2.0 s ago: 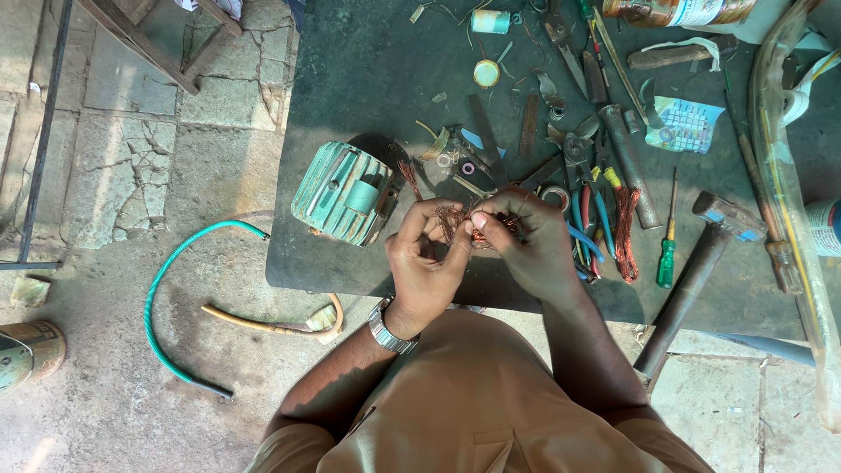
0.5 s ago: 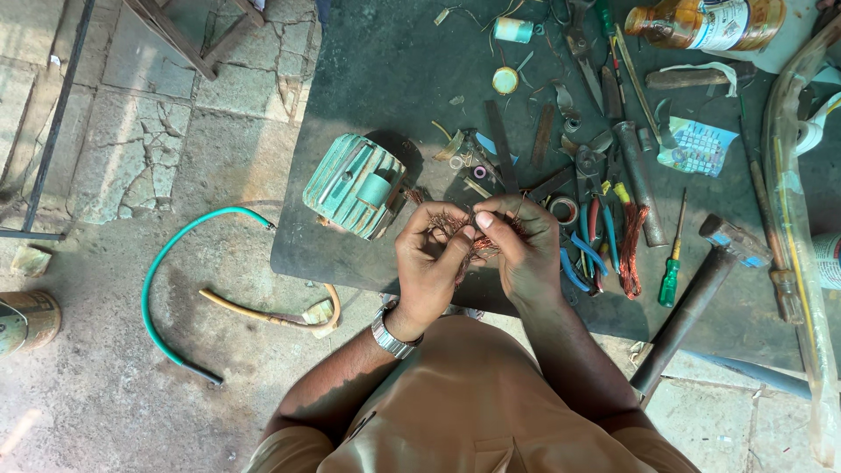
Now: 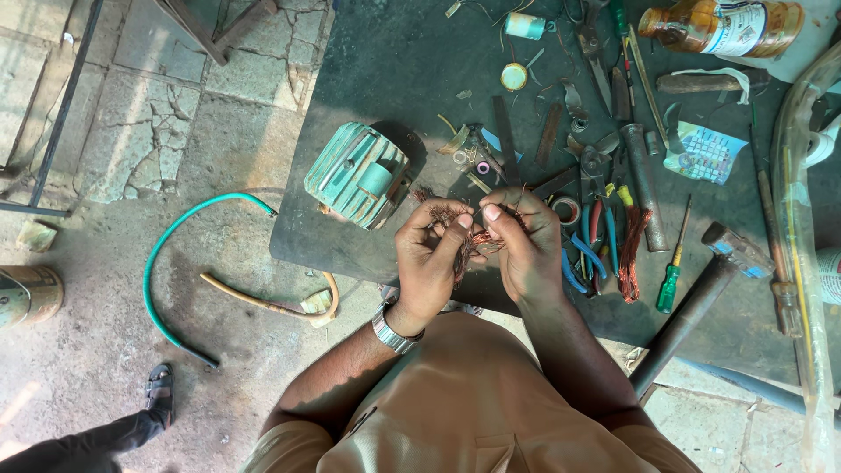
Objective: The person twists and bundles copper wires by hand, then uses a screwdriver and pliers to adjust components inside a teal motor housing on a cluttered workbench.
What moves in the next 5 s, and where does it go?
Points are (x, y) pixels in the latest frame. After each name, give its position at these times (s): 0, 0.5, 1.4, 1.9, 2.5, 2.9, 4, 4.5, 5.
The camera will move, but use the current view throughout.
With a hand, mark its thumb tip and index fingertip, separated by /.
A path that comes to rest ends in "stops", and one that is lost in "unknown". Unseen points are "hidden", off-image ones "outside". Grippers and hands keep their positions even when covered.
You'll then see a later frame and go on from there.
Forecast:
bundle of copper wire strands: (476, 238) (483, 254) (492, 263) (476, 249) (464, 234) stops
left hand: (465, 218)/(469, 211) (470, 233)/(473, 226) (474, 248)/(466, 237) (464, 230)/(441, 227) (459, 218)/(429, 216) (461, 213)/(433, 215) (457, 205)/(430, 211) (458, 212)/(434, 205) (462, 220)/(441, 211)
right hand: (489, 211)/(485, 202) (494, 228)/(491, 222) (522, 238)/(521, 238) (484, 234)/(497, 220) (472, 219)/(466, 205) (474, 218)/(472, 217) (481, 220)/(478, 216) (477, 219)/(495, 219) (471, 221)/(469, 202)

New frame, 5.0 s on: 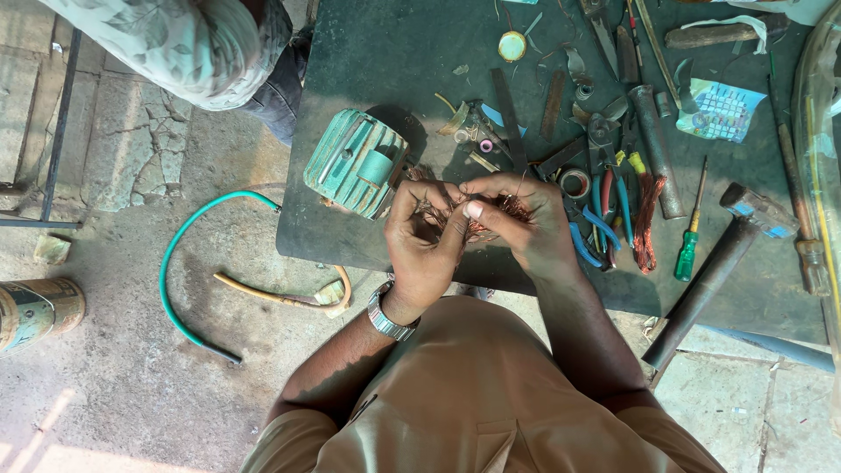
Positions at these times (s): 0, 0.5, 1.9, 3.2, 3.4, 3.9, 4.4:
left hand: (465, 209)/(443, 203) (467, 209)/(442, 203) (460, 209)/(436, 189) (457, 202)/(415, 200) (458, 198)/(416, 198) (458, 202)/(417, 198) (463, 206)/(428, 202)
right hand: (474, 210)/(470, 190) (477, 208)/(476, 206) (483, 196)/(482, 188) (480, 194)/(473, 168) (477, 196)/(473, 187) (493, 196)/(485, 193) (472, 200)/(469, 192)

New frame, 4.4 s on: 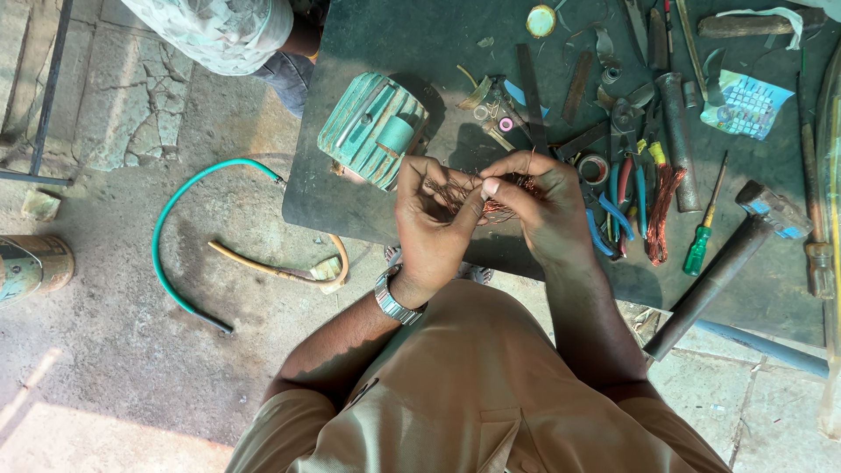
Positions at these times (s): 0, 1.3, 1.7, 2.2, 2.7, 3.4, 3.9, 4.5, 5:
bundle of copper wire strands: (485, 206) (498, 203) (500, 212) (504, 209) (499, 211) stops
left hand: (481, 190)/(446, 184) (486, 190)/(451, 171) (490, 193)/(459, 182) (492, 194)/(461, 182) (491, 191)/(458, 182) (491, 193)/(457, 160) (480, 190)/(440, 146) (484, 190)/(446, 153) (486, 191)/(450, 161)
right hand: (490, 184)/(487, 176) (510, 180)/(515, 153) (507, 194)/(505, 172) (512, 184)/(513, 182) (505, 192)/(506, 169) (515, 179)/(513, 176) (507, 178)/(507, 173) (510, 185)/(509, 186) (502, 184)/(497, 174)

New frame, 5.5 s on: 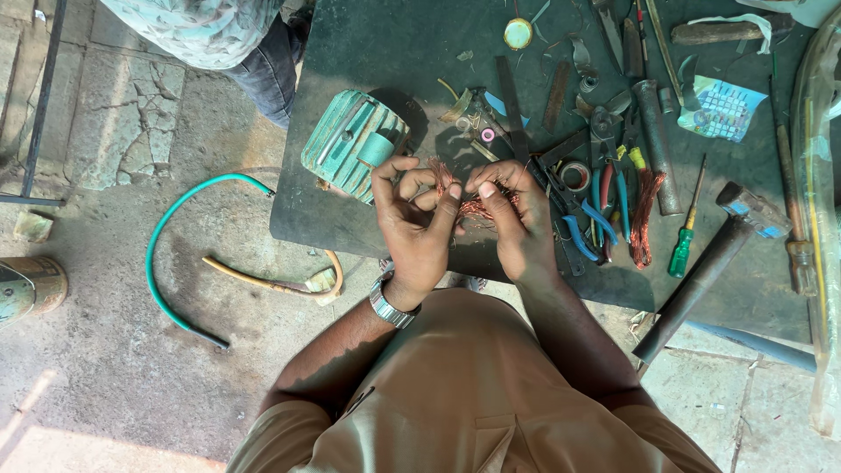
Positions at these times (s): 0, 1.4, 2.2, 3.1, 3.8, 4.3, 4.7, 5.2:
bundle of copper wire strands: (470, 208) (478, 217) (478, 218) (477, 210) (486, 215) (489, 216) (496, 215) (498, 219)
left hand: (455, 189)/(415, 159) (469, 197)/(470, 199) (467, 199)/(471, 197) (465, 193)/(468, 194) (477, 200)/(482, 196) (481, 201)/(483, 192) (488, 202)/(489, 197) (490, 205)/(494, 200)
right hand: (486, 186)/(480, 184) (485, 192)/(484, 193) (485, 191)/(479, 187) (492, 188)/(487, 190) (493, 189)/(490, 187) (492, 195)/(500, 177) (499, 189)/(498, 186) (501, 188)/(493, 177)

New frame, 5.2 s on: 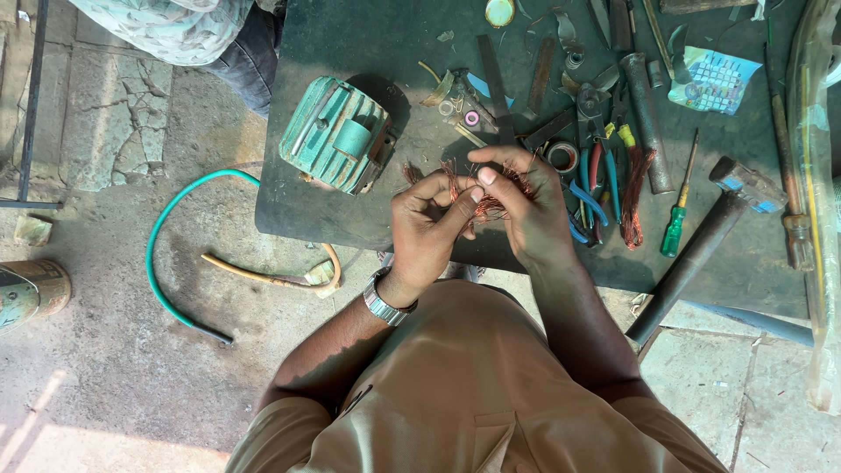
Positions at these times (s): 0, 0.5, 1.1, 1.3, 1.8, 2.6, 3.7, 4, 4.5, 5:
left hand: (476, 192)/(480, 187) (475, 194)/(477, 182) (459, 185)/(457, 182) (450, 203)/(459, 177) (457, 198)/(461, 196) (469, 208)/(457, 218) (461, 201)/(469, 193) (468, 204)/(470, 194) (456, 190)/(462, 181) (463, 196)/(458, 187)
right hand: (487, 174)/(479, 163) (487, 167)/(478, 174) (491, 161)/(479, 177) (498, 161)/(495, 174) (479, 185)/(478, 171) (480, 189)/(479, 188) (482, 190)/(479, 169) (478, 186)/(474, 175) (491, 171)/(486, 172) (476, 188)/(474, 169)

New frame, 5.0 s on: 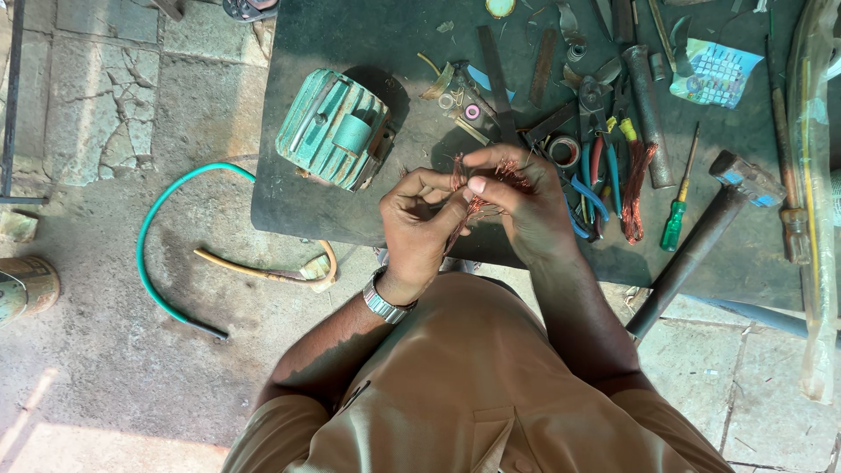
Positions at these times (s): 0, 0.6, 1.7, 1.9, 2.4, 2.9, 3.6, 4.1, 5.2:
bundle of copper wire strands: (477, 204) (476, 203) (475, 211) (475, 212) (475, 212) (475, 220) (475, 228) (485, 237) (528, 254)
left hand: (466, 193)/(460, 184) (461, 188)/(462, 184) (461, 193)/(459, 190) (464, 197)/(466, 187) (456, 195)/(460, 183) (456, 200)/(467, 194) (464, 210)/(468, 203) (469, 217)/(473, 213) (509, 237)/(516, 223)
right hand: (478, 185)/(476, 165) (483, 180)/(482, 175) (483, 179)/(480, 174) (476, 184)/(471, 177) (479, 183)/(478, 172) (474, 189)/(468, 181) (474, 196)/(472, 192) (487, 204)/(486, 202) (528, 216)/(525, 214)

